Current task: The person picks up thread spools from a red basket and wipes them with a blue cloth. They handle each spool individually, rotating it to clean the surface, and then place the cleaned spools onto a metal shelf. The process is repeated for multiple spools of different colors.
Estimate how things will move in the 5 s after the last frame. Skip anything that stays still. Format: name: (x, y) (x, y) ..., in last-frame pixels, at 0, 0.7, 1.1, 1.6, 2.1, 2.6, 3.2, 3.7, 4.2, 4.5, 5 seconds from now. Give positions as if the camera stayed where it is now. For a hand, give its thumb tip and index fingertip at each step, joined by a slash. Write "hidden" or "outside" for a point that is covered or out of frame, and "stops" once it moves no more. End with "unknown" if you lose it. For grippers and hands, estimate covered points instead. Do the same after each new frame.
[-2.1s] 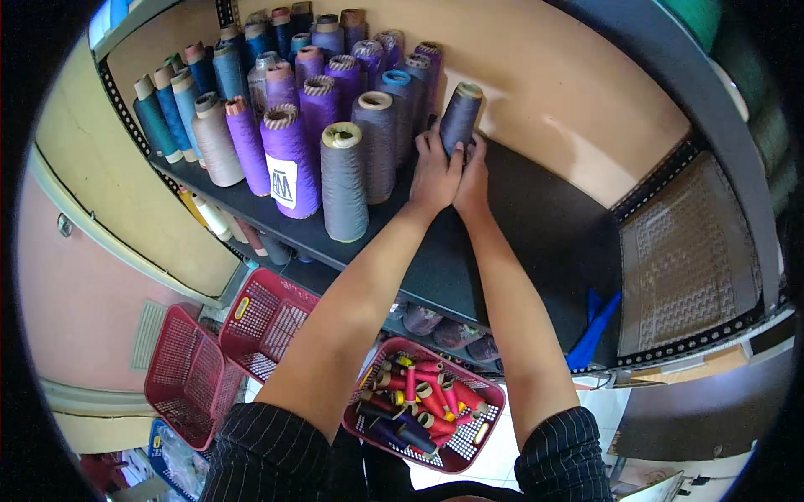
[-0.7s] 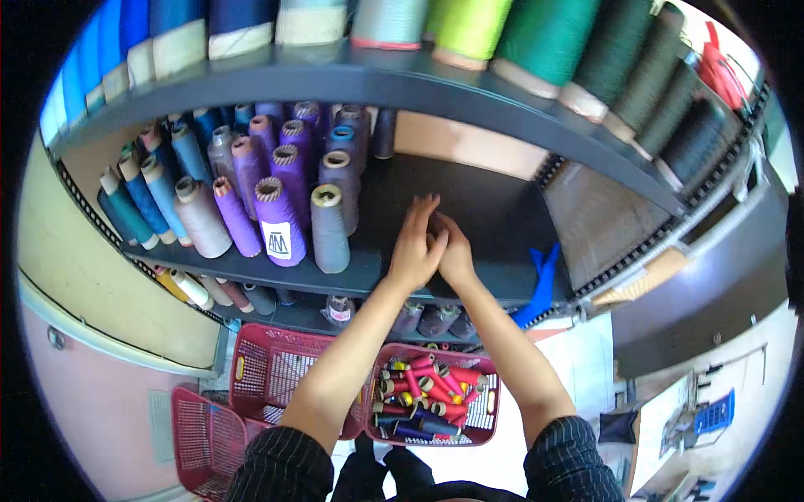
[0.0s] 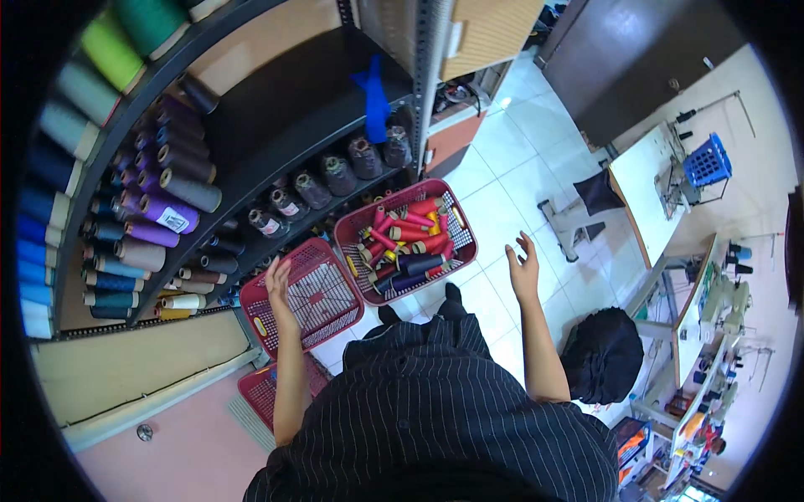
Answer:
large dark gray thread spool: (421, 265) (421, 265) (421, 265) (416, 272) (461, 237) (368, 255) (279, 316) (323, 301) (316, 288) (346, 276) (331, 258)
blue cloth: (374, 100) (374, 100) (374, 100) (374, 100) (374, 100) (374, 100) (374, 111) (336, 257) (363, 221) (346, 209) (365, 205)
left hand: (271, 280)/(276, 257) (388, 249)/(387, 247) (403, 302)/(392, 303) (416, 279)/(407, 287) (439, 257)/(449, 258) (366, 242)/(335, 248) (273, 303)/(248, 303) (319, 295)/(317, 249) (308, 285)/(307, 230) (338, 266)/(336, 218) (312, 256)/(314, 202)
right hand: (507, 250)/(522, 233) (513, 253)/(520, 236) (463, 280)/(458, 271) (437, 267)/(438, 260) (455, 259)/(465, 237) (396, 222)/(385, 198) (376, 101)/(377, 97) (343, 240)/(327, 224) (368, 207)/(351, 200) (363, 211)/(360, 199) (390, 211)/(370, 186)

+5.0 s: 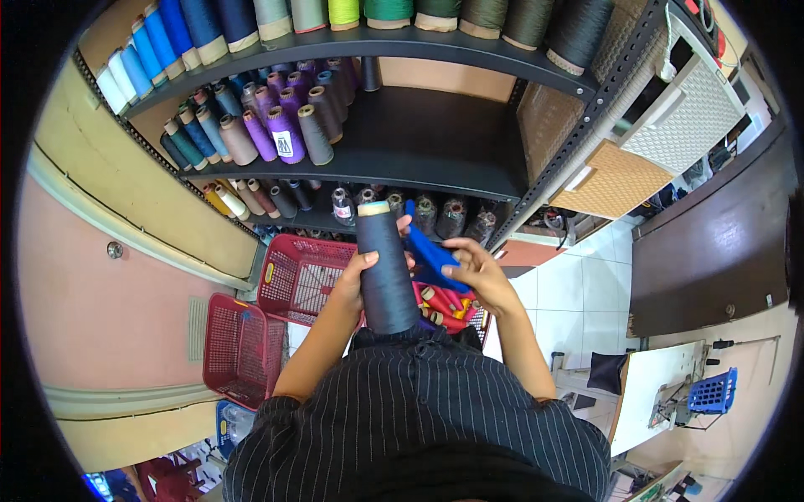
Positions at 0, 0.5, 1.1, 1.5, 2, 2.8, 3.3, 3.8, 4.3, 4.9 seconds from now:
large dark gray thread spool: (384, 270) (397, 295) (392, 293) (381, 275) (353, 334) (351, 297) (337, 320) (308, 343) (265, 353) (257, 357)
blue cloth: (433, 254) (445, 253) (453, 263) (431, 256) (422, 286) (412, 285) (370, 280) (320, 270) (278, 287) (276, 295)
left hand: (376, 258)/(401, 223) (404, 277)/(417, 259) (390, 266)/(403, 254) (374, 282)/(396, 221) (343, 413)/(360, 304) (356, 380)/(255, 280) (362, 378)/(333, 324) (351, 388)/(318, 353) (317, 386)/(288, 353) (301, 391)/(274, 351)
right hand: (447, 271)/(446, 244) (460, 257)/(450, 239) (454, 279)/(461, 267) (388, 329)/(373, 312) (444, 247)/(417, 236) (421, 235)/(391, 227) (374, 300)/(349, 269) (325, 334)/(314, 304) (292, 332)/(266, 312) (277, 330)/(264, 318)

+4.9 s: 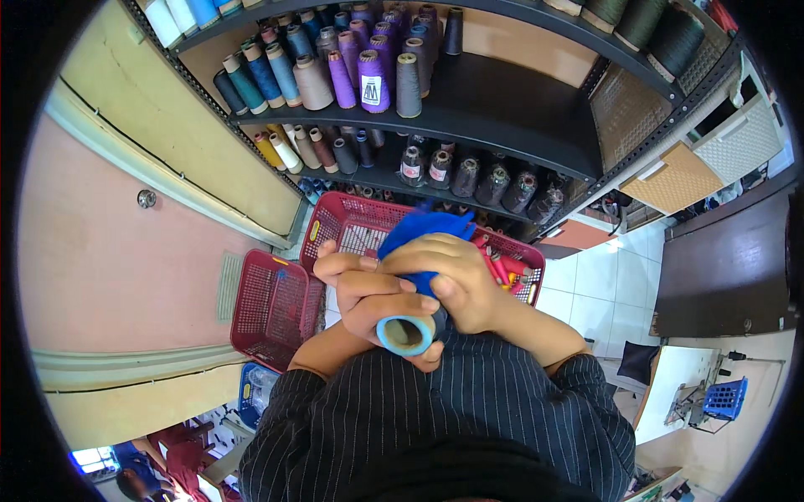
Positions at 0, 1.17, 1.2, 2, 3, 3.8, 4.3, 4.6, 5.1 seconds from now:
large dark gray thread spool: (423, 310) (419, 261) (418, 259) (418, 243) (407, 266) (440, 264) (449, 262) (443, 263) (434, 252)
blue cloth: (425, 237) (433, 213) (427, 212) (449, 207) (399, 222) (442, 221) (452, 210) (440, 224) (445, 197)
left hand: (446, 351)/(422, 304) (447, 302)/(417, 263) (448, 295)/(417, 255) (427, 298)/(392, 251) (417, 305)/(392, 261) (352, 348)/(430, 272) (428, 336)/(448, 290) (420, 370)/(449, 298) (410, 267)/(395, 234)
right hand: (447, 275)/(401, 265) (454, 246)/(410, 228) (451, 233)/(411, 216) (459, 184)/(423, 195) (421, 215)/(394, 221) (452, 240)/(424, 226) (472, 215)/(450, 211) (452, 220)/(430, 221) (447, 244)/(433, 213)

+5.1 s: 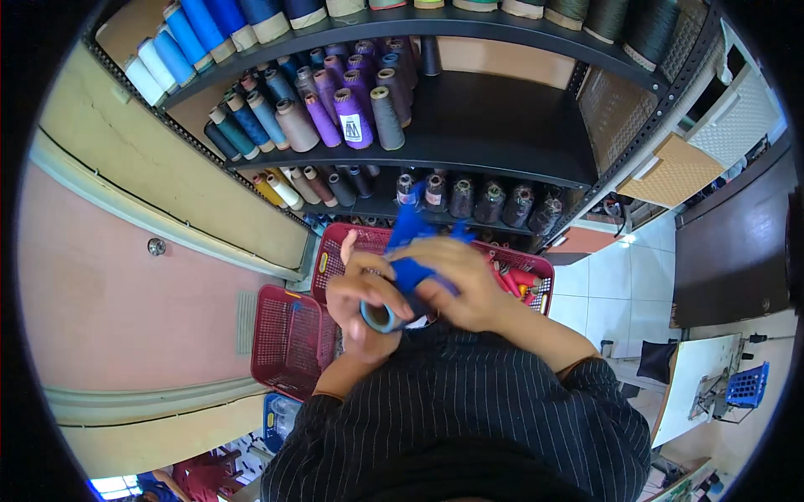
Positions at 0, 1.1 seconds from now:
large dark gray thread spool: (404, 301) (405, 260)
blue cloth: (415, 245) (447, 209)
left hand: (379, 320)/(363, 290) (362, 268)/(326, 265)
right hand: (417, 292)/(405, 260) (456, 215)/(431, 207)

